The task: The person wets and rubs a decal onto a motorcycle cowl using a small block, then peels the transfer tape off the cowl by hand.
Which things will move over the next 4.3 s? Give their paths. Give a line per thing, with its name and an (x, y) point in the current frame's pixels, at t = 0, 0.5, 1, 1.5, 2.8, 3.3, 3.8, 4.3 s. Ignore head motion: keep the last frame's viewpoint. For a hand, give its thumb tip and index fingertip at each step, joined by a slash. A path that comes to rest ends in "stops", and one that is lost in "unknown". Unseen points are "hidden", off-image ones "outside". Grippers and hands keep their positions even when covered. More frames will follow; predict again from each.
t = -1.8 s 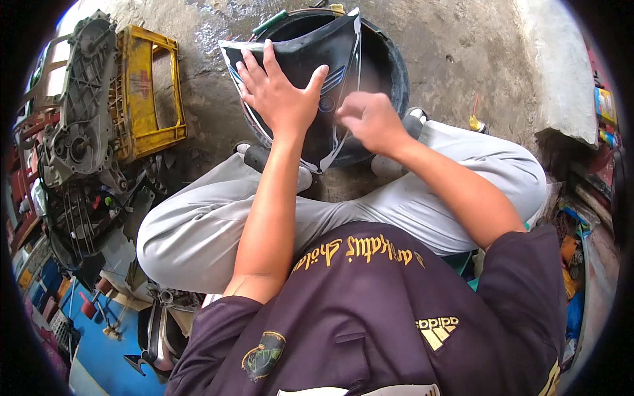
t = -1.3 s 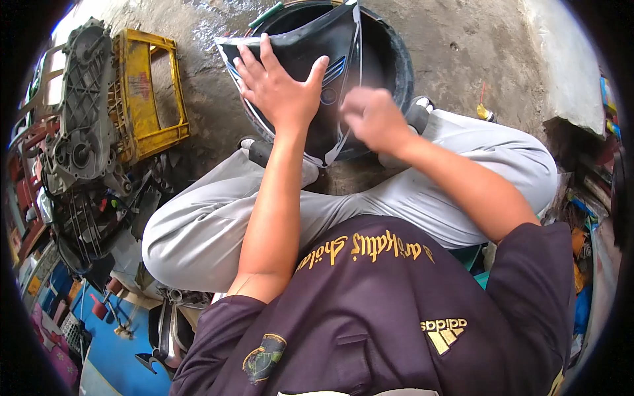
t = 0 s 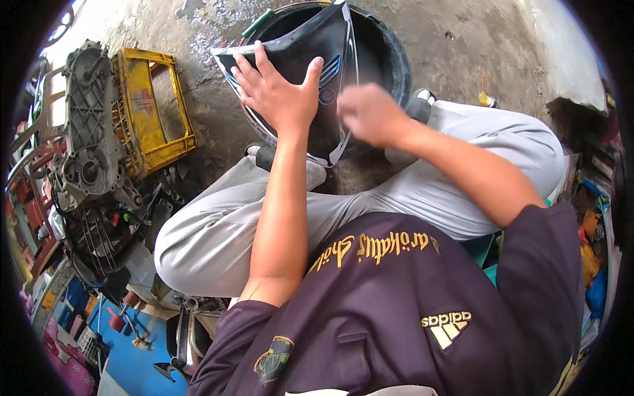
right hand: (345, 113)/(345, 111) (347, 132)/(347, 129) (348, 103)/(346, 101) (350, 118)/(344, 115) (351, 92)/(350, 87) (347, 116)/(345, 109) (353, 141)/(350, 138) (348, 132)/(345, 125)

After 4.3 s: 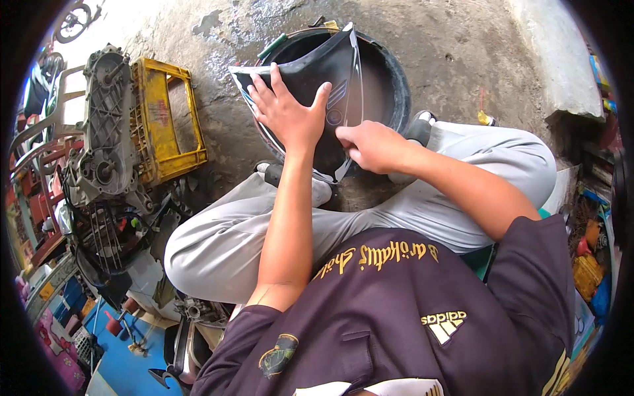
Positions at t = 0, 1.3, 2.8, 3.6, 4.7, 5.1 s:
black triangular motorcycle cowl: (312, 98) hidden (292, 100) stops
small dark rubbing block: hidden hidden hidden (351, 86) (343, 91) (358, 65)
right hand: (352, 151)/(349, 145) (353, 152)/(351, 145) (346, 78)/(353, 77) (354, 76)/(352, 82) (340, 75)/(340, 83) (360, 57)/(357, 60)

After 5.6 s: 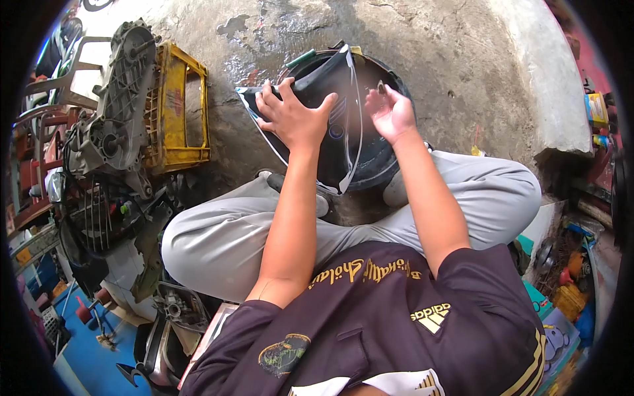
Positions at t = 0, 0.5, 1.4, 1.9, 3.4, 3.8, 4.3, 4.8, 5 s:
small dark rubbing block: (381, 88) (360, 115) (371, 87) (383, 97) (372, 106) (369, 99) (367, 104) (365, 109) (370, 105)
right hand: (386, 86)/(380, 87) (361, 104)/(360, 109) (384, 73)/(377, 75) (388, 93)/(383, 94) (374, 103)/(366, 104) (369, 87)/(371, 91) (361, 114)/(357, 117) (368, 94)/(367, 98) (374, 96)/(375, 102)

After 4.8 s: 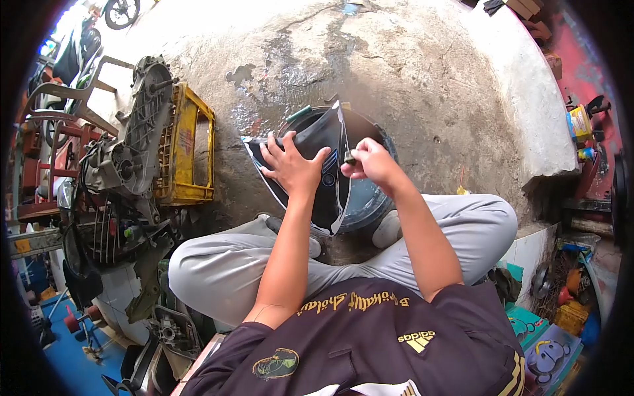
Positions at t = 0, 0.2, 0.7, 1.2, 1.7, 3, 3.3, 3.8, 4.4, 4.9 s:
small dark rubbing block: (351, 159) (356, 156) (361, 162) (362, 133) (362, 145) (359, 146) (358, 154) (362, 144) (364, 146) (356, 150)
right hand: (354, 146)/(353, 150) (359, 148)/(360, 153) (358, 157)/(351, 155) (373, 135)/(366, 136) (365, 143)/(365, 145) (364, 146)/(357, 146) (362, 155)/(353, 153) (367, 147)/(358, 145) (369, 144)/(362, 143) (363, 168)/(358, 165)

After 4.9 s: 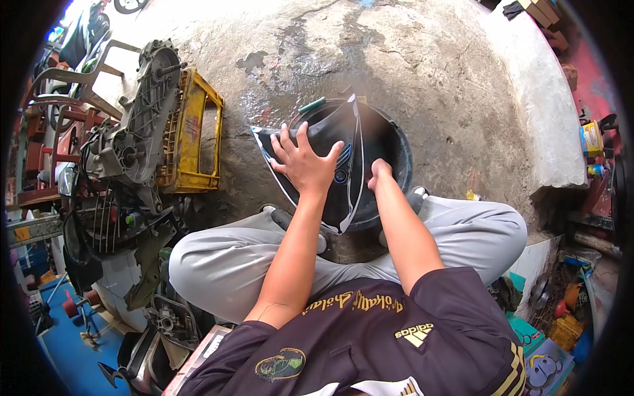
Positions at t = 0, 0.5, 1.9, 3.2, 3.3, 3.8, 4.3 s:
small dark rubbing block: (371, 148) (363, 153) (371, 158) (379, 149) (380, 152) (387, 137) (366, 162)
right hand: (374, 164)/(369, 161) (370, 145)/(362, 146) (372, 155)/(365, 154) (382, 148)/(375, 145) (382, 150)/(375, 147) (388, 138)/(383, 133) (372, 156)/(363, 157)

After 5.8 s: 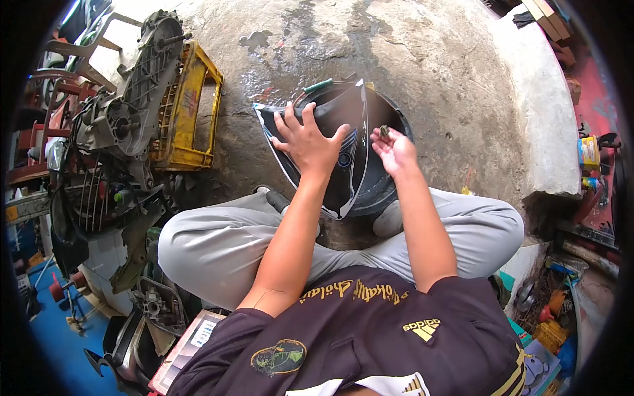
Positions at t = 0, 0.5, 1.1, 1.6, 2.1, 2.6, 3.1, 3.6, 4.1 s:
black triangular motorcycle cowl: (323, 143) (324, 142) (325, 142) (332, 144) (332, 141) stops
small dark rubbing block: (384, 132) (389, 119) (420, 119) (399, 118) (384, 116) (372, 116) (369, 120) (366, 125) (362, 129)
left hand: (345, 128)/(310, 107) (345, 128)/(311, 106) (344, 129)/(311, 107) (355, 133)/(361, 106) (349, 149)/(363, 108) (347, 154)/(350, 130) stops
right hand: (388, 130)/(381, 126) (395, 118)/(387, 113) (428, 119)/(418, 111) (415, 84)/(405, 73) (391, 100)/(383, 93) (378, 120)/(371, 111) (373, 119)/(370, 112) (372, 111)/(372, 104) (369, 136)/(366, 130)

